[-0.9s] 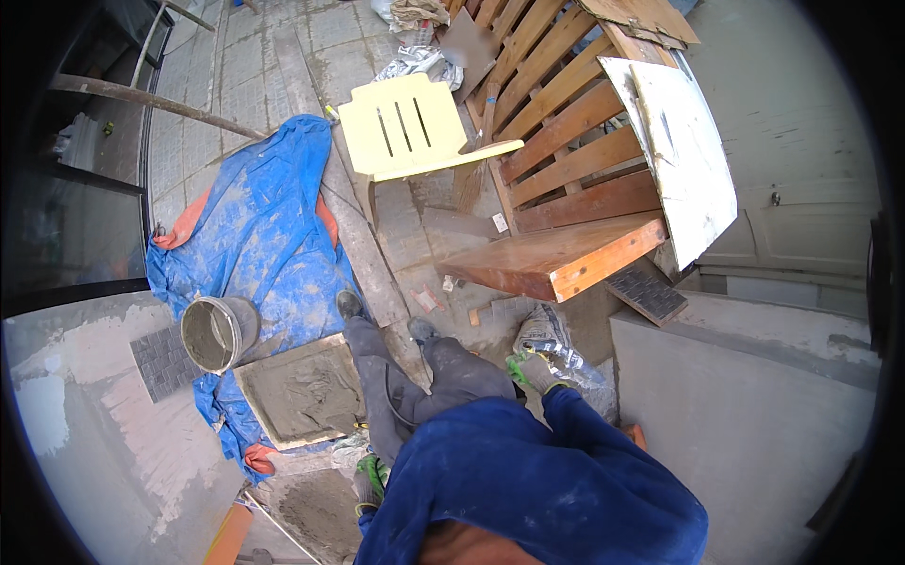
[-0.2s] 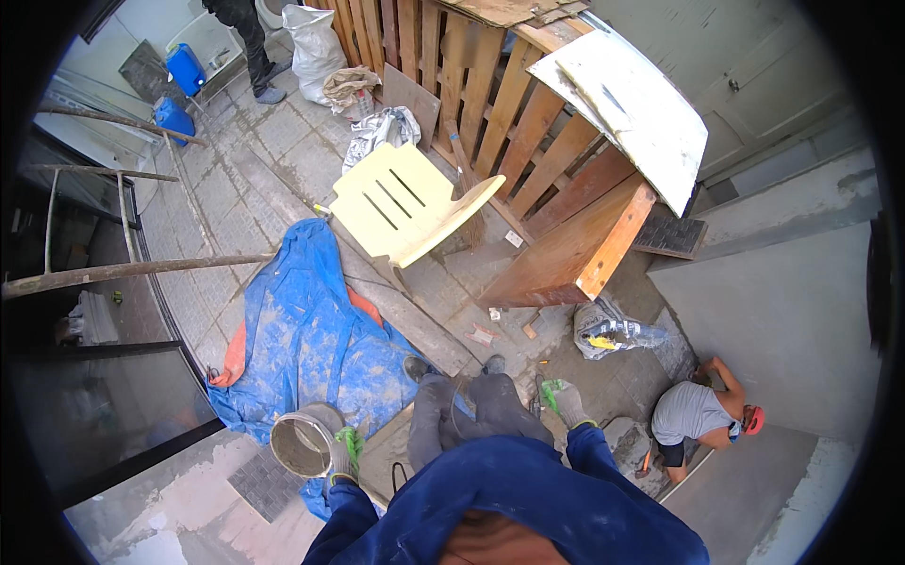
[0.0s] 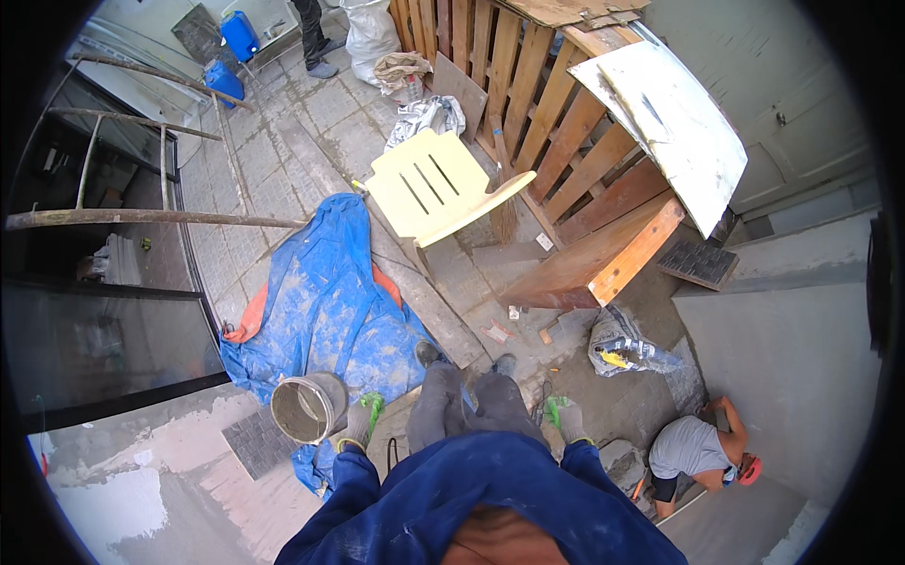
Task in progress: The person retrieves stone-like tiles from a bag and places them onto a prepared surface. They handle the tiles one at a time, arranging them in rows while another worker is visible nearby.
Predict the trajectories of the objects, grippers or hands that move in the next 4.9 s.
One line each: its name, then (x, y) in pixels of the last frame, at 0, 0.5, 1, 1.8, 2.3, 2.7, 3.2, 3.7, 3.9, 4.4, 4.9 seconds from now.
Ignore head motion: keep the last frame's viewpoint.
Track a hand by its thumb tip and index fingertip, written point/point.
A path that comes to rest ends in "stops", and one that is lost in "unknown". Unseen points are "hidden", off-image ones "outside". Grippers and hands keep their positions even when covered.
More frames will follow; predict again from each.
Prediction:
long gray-brown tile strip: (506, 254) (506, 254) (506, 254) (506, 254) (514, 252) (502, 263) (473, 284) (473, 342) (477, 356) (501, 378) (517, 393)
left hand: (374, 399)/(376, 397) (381, 362)/(380, 358) (375, 333)/(377, 329) (464, 295)/(458, 271) (479, 273)/(481, 245) (473, 291)/(468, 267) (449, 326)/(445, 330) (410, 383)/(408, 372) (400, 388)/(408, 345) (407, 396)/(419, 348) (428, 372)/(428, 371)
right hand: (548, 401)/(549, 404) (559, 402)/(558, 403) (485, 409)/(483, 411) (469, 351)/(475, 354) (459, 363)/(465, 354) (459, 356)/(465, 352) (444, 374)/(449, 374) (460, 386)/(454, 378) (457, 386)/(455, 379) (463, 378)/(459, 370) (483, 385)/(477, 377)

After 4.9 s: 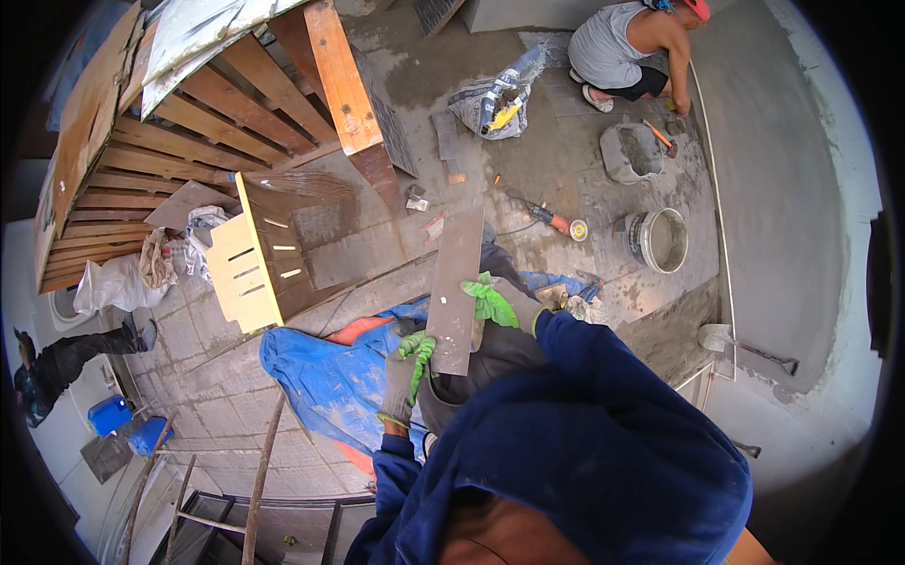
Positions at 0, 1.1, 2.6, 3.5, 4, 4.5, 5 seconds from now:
long gray-brown tile strip: (457, 291) (359, 225) (374, 193) stops
left hand: (430, 344)/(432, 340) (381, 254)/(384, 253) (384, 226)/(385, 233) (373, 222)/(370, 226) (387, 216)/(378, 209) (434, 265)/(422, 265) (414, 321)/(408, 321)
right hand: (466, 286)/(457, 287) (511, 292)/(505, 295) (512, 258)/(509, 266) (508, 252)/(505, 263) (509, 246)/(502, 258) (495, 250)/(482, 260) (506, 248)/(494, 259)

